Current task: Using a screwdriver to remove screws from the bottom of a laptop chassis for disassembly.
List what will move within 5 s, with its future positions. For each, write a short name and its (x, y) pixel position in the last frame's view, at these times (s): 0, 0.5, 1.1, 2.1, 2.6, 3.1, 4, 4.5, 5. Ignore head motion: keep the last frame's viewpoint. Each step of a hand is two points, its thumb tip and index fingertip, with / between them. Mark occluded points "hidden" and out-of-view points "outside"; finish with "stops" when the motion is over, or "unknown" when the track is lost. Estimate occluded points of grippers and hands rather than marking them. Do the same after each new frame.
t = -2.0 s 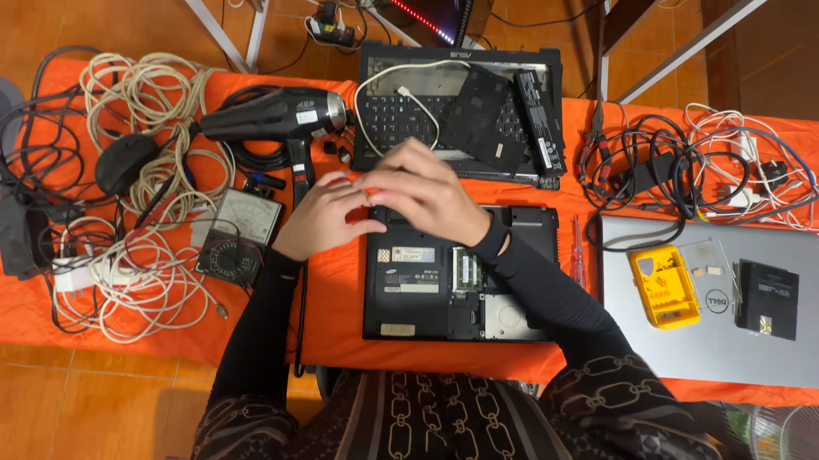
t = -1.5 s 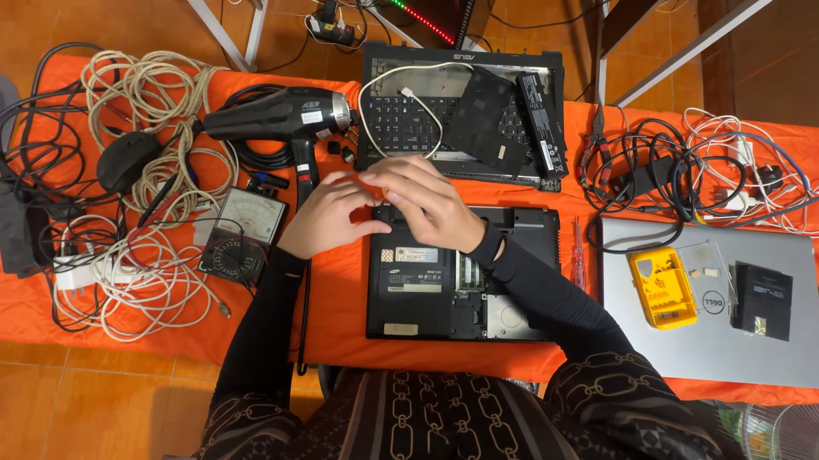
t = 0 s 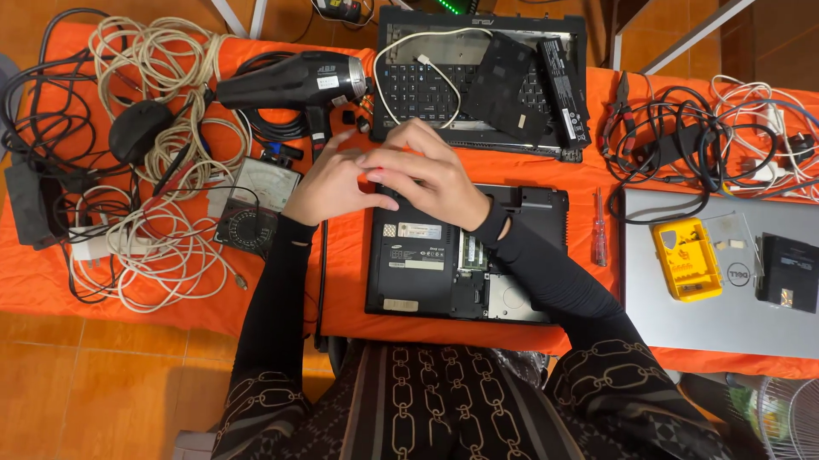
yellow-handled screwdriver: (379, 171) (375, 162) (387, 156) (386, 157) (392, 158) (388, 159) stops
right hand: (375, 177)/(365, 160) (375, 169)/(356, 148) (381, 164)/(368, 142) (380, 166)/(369, 145) (384, 166)/(381, 146) (383, 164)/(367, 140) (382, 167)/(370, 146) (383, 168)/(374, 142) (383, 174)/(378, 154)

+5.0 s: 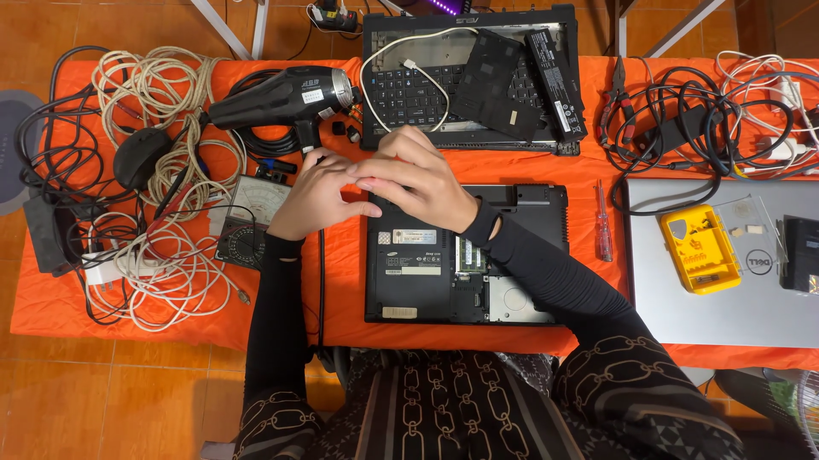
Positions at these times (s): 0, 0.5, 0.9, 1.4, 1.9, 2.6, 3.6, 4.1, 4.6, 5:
right hand: (365, 189)/(357, 170) (366, 181)/(358, 165) (366, 182)/(356, 161) (370, 172)/(354, 146) (370, 173)/(355, 152) (369, 177)/(352, 155) (363, 188)/(353, 168) stops

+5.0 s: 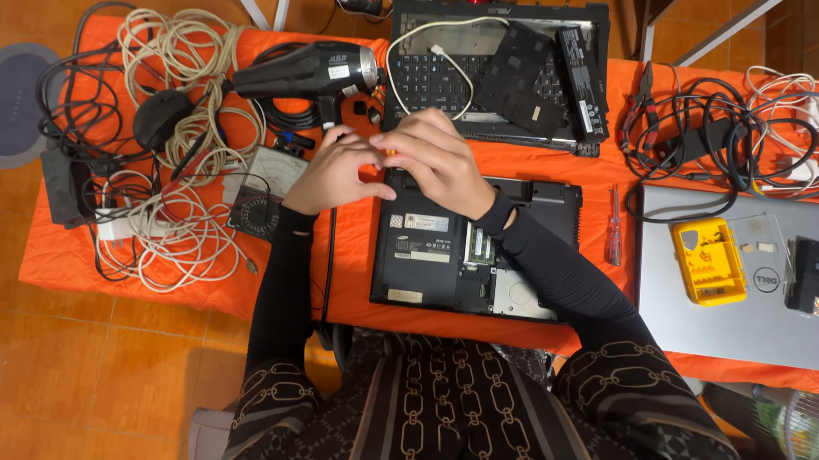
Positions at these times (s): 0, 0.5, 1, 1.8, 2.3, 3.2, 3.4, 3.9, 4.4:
right hand: (387, 163)/(377, 139) (388, 170)/(384, 151) (391, 161)/(379, 141) (393, 168)/(386, 149) (389, 169)/(381, 143) (391, 164)/(380, 141) (390, 167)/(383, 149) (385, 176)/(377, 156) (392, 164)/(378, 141)

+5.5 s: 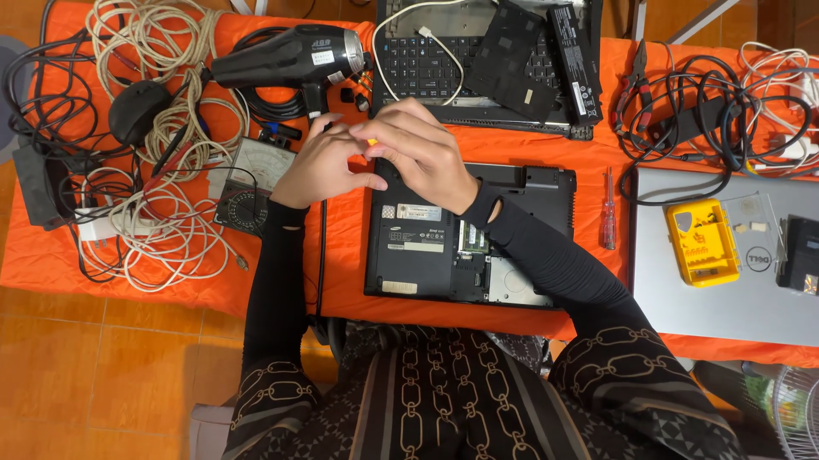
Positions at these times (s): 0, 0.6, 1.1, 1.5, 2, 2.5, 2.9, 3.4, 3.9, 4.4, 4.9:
yellow-handled screwdriver: (371, 143) (377, 142) (379, 133) (375, 140) (371, 143) (378, 140) (389, 146) (439, 117) (595, 211) (605, 245) (671, 262)
left hand: (384, 190)/(368, 164) (385, 195)/(372, 166) (387, 194)/(379, 165) (388, 193)/(374, 166) (389, 190)/(376, 162) (390, 189)/(382, 155) (387, 192)/(377, 164) (381, 196)/(376, 163) (382, 173)/(371, 147) (377, 166)/(366, 138) (383, 177)/(354, 137)
right hand: (369, 152)/(358, 129) (376, 142)/(367, 125) (375, 138)/(364, 111) (373, 149)/(362, 124) (368, 149)/(359, 130) (370, 150)/(362, 127) (384, 156)/(380, 126) (452, 120)/(469, 104) (620, 219)/(632, 223) (649, 268)/(667, 256) (714, 288)/(713, 281)

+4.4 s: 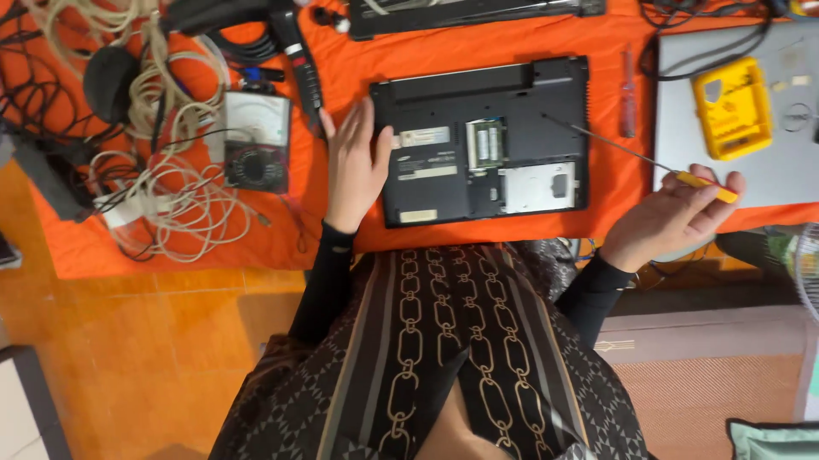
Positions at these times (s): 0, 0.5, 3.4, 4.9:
yellow-handled screwdriver: (659, 166) (742, 175) (818, 109) outside
left hand: (390, 130)/(370, 99) (398, 138)/(357, 99) (446, 204)/(370, 139) (432, 206)/(367, 141)
right hand: (715, 187)/(738, 168) (798, 199)/(796, 191) outside outside

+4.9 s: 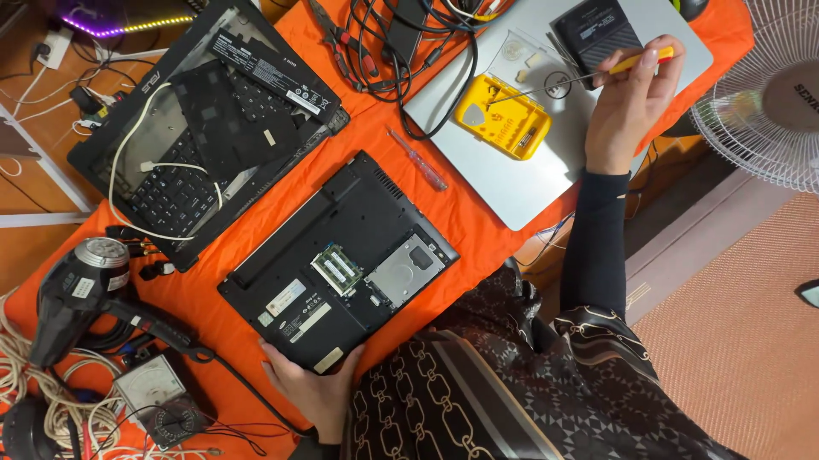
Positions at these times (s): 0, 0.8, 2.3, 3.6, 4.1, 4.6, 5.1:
yellow-handled screwdriver: (595, 75) (587, 73) (590, 55) (586, 70) (583, 65) (577, 53) (563, 47)
left hand: (360, 345)/(264, 345) (359, 346)/(262, 346) (353, 339)/(256, 337) (354, 333)/(265, 324) (356, 335)/(267, 328) (360, 341)/(267, 336) (359, 341)/(267, 338)
right hand: (653, 53)/(647, 52) (643, 53)/(641, 47) (651, 38)/(650, 20) (646, 51)/(639, 45) (640, 43)/(635, 35) (628, 37)/(615, 44) (622, 37)/(609, 36)

